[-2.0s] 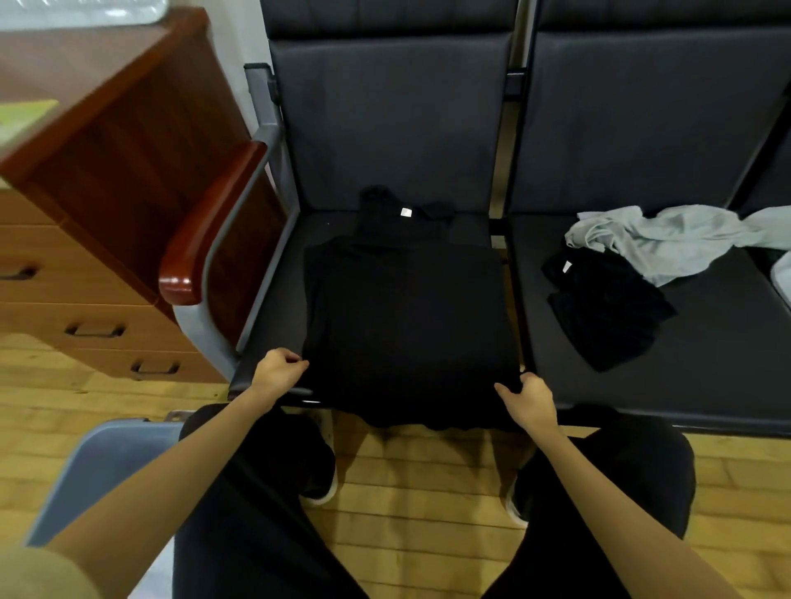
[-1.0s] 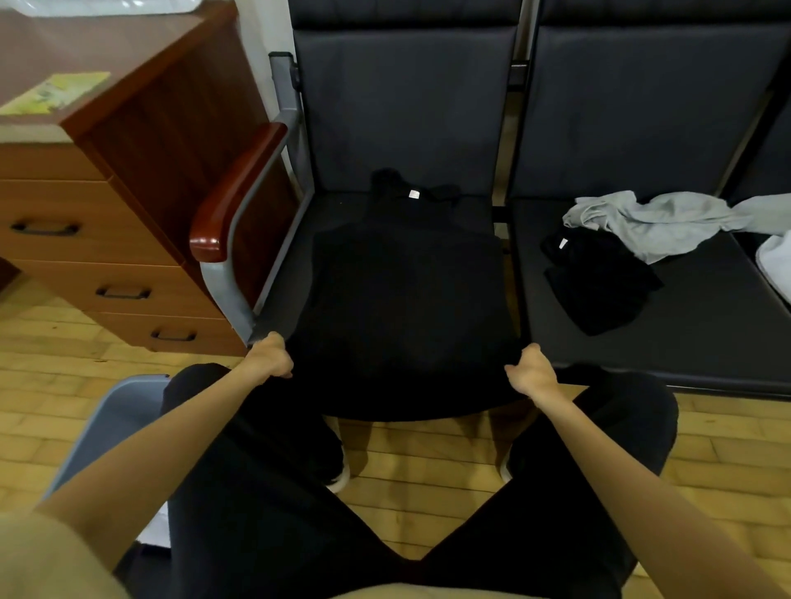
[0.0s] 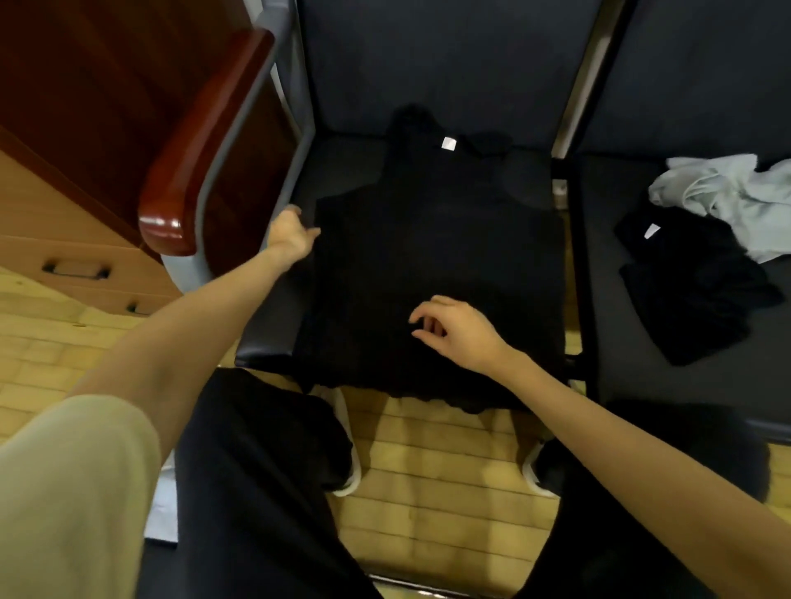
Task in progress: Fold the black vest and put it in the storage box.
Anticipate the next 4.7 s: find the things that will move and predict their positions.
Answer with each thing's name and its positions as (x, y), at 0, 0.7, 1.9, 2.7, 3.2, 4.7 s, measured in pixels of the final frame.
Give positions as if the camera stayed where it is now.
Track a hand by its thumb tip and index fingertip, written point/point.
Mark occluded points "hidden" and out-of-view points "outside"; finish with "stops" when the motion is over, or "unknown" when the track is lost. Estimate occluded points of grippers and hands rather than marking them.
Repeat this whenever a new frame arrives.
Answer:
black vest: (433, 272) (434, 267) (437, 290) (441, 255) (441, 294) (436, 320)
left hand: (316, 229)/(297, 210) (316, 211)/(315, 208) (355, 181)/(352, 153) (411, 70)/(406, 64) (385, 149)/(387, 139) (282, 380)/(294, 396)
right hand: (417, 333)/(411, 318) (326, 354)/(331, 352) (503, 196)/(516, 187) (518, 75)/(515, 73) (531, 155)/(525, 148) (560, 416)/(554, 417)

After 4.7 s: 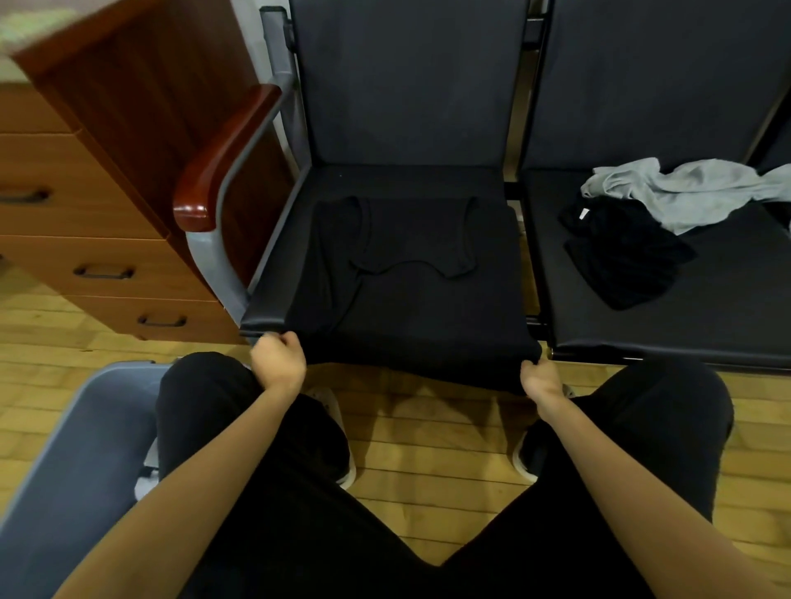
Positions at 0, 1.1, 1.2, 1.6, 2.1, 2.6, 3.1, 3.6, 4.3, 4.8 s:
black vest: (414, 290) (406, 282) (408, 270) (409, 250) (412, 261) (410, 260) (417, 252) (378, 247) stops
left hand: (282, 335)/(291, 351) (259, 278)/(269, 292) (251, 251)/(258, 257) (290, 207)/(292, 203) (317, 220)/(300, 214) (494, 293)/(498, 278) (510, 286)/(511, 284) (405, 263)/(407, 263) (413, 272)/(420, 263) (454, 277)/(427, 270)
right hand: (527, 362)/(524, 369) (567, 286)/(561, 275) (562, 263)/(556, 252) (522, 209)/(522, 206) (512, 212)/(522, 201) (496, 227)/(506, 215) (498, 211)/(513, 210) (416, 185)/(420, 183) (435, 211)/(451, 207) (441, 220)/(453, 219)

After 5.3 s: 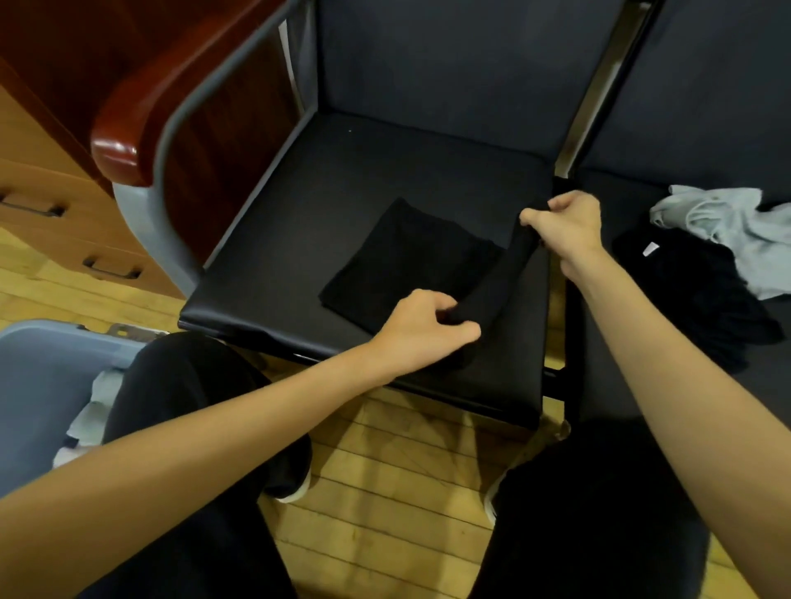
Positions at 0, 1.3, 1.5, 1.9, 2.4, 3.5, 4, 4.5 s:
black vest: (433, 272) (402, 285) (394, 275) (128, 216) outside (103, 507) (103, 507) hidden
left hand: (474, 325)/(471, 333) (343, 287)/(318, 303) (320, 266)/(308, 276) outside outside outside (28, 260)/(31, 201) (611, 209)/(613, 138)
right hand: (518, 216)/(545, 209) (404, 241)/(436, 242) (410, 224)/(443, 218) (163, 145)/(248, 122) (25, 410)/(84, 382) (50, 476)/(78, 411) (142, 247)/(178, 151) (699, 338)/(789, 287)

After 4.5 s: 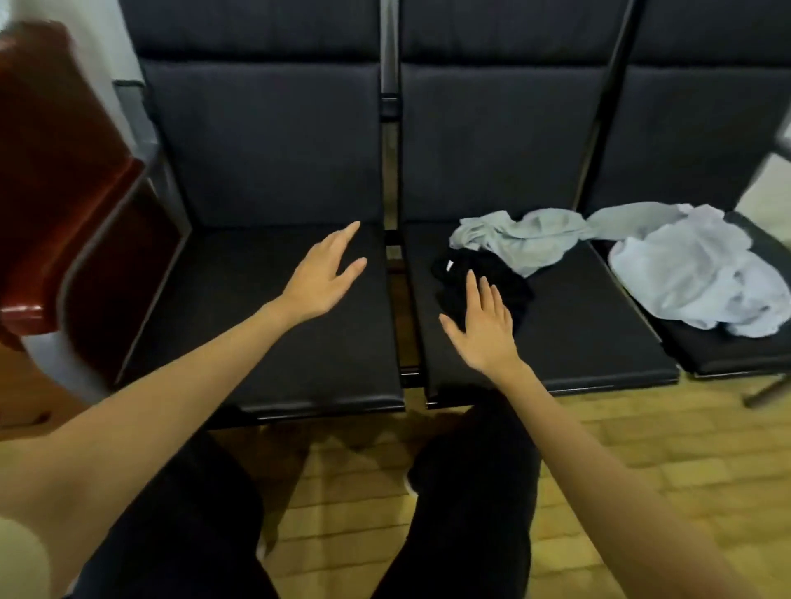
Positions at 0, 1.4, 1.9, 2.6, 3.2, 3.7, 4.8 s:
black vest: (482, 287) (453, 356) (438, 314) (306, 277) (265, 340) (268, 345) (269, 331)
left hand: (363, 259)/(355, 222) (425, 297)/(406, 297) (383, 208)/(386, 208) (178, 88)/(185, 78) (182, 193)/(190, 183) (209, 276)/(232, 298) (114, 241)/(112, 206)
right hand: (443, 312)/(475, 270) (466, 326)/(474, 308) (475, 294)/(474, 283) (289, 254)/(292, 232) (177, 219)/(174, 219) (182, 187)/(190, 200) (289, 226)/(292, 193)

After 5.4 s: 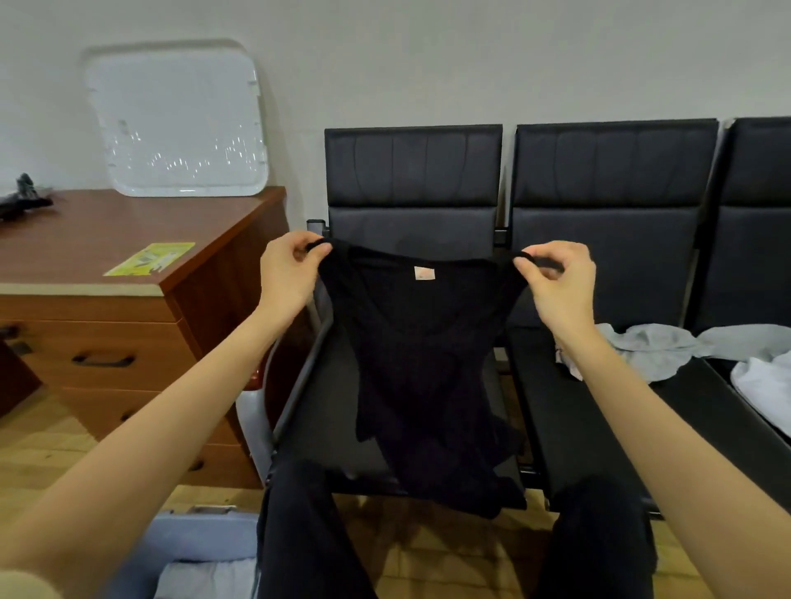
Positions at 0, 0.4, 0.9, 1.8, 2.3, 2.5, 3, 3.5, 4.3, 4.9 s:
black vest: (426, 377) (450, 294) (441, 275) (425, 376) (420, 420) (420, 420) (424, 426) stops
left hand: (326, 244)/(329, 246) (318, 94)/(320, 101) (332, 33)/(330, 45) (374, 265)/(376, 264) (379, 306)/(377, 305) (370, 339)/(366, 343) (390, 391)/(377, 368) (340, 364)/(342, 369) (383, 353)/(383, 352) (358, 344)/(354, 360)
right hand: (518, 259)/(519, 250) (543, 108)/(535, 103) (542, 83)/(543, 81) (480, 277)/(481, 277) (464, 317)/(470, 318) (478, 350)/(482, 348) (471, 382)/(485, 382) (493, 351)/(503, 352) (433, 372)/(437, 355) (469, 369)/(491, 360)

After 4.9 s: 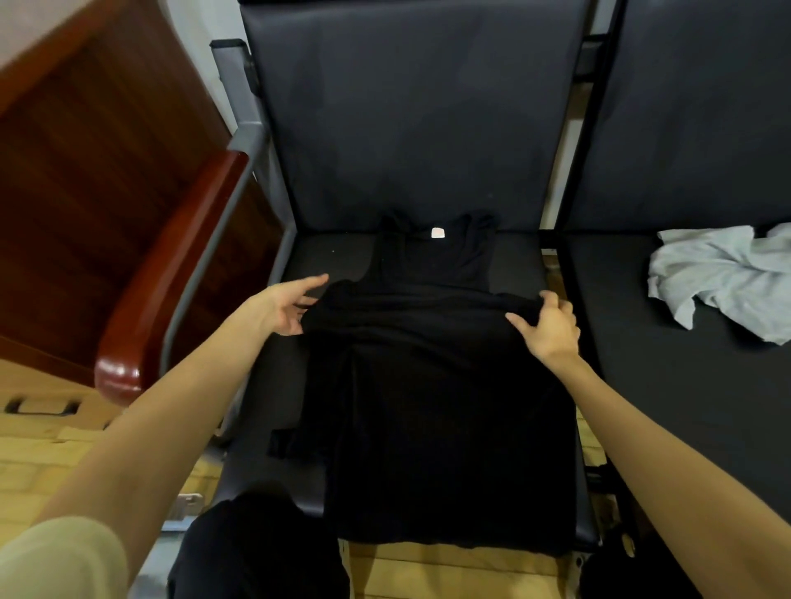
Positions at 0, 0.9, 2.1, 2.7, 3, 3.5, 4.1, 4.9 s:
black vest: (442, 389) (443, 380) (444, 431) (432, 451) (429, 459) (428, 413) (426, 372) (428, 349)
left hand: (331, 287)/(328, 307) (305, 331)/(286, 318) (235, 427)/(247, 448) (208, 503)/(202, 512) (227, 569)/(215, 560) (333, 336)/(325, 300) (380, 232)/(400, 210) (380, 164)/(381, 162)
right hand: (510, 315)/(544, 296) (544, 338)/(575, 319) (637, 489)/(637, 489) (629, 569)/(642, 544) (626, 596)/outside (523, 379)/(540, 349) (486, 225)/(486, 203) (500, 170)/(502, 164)

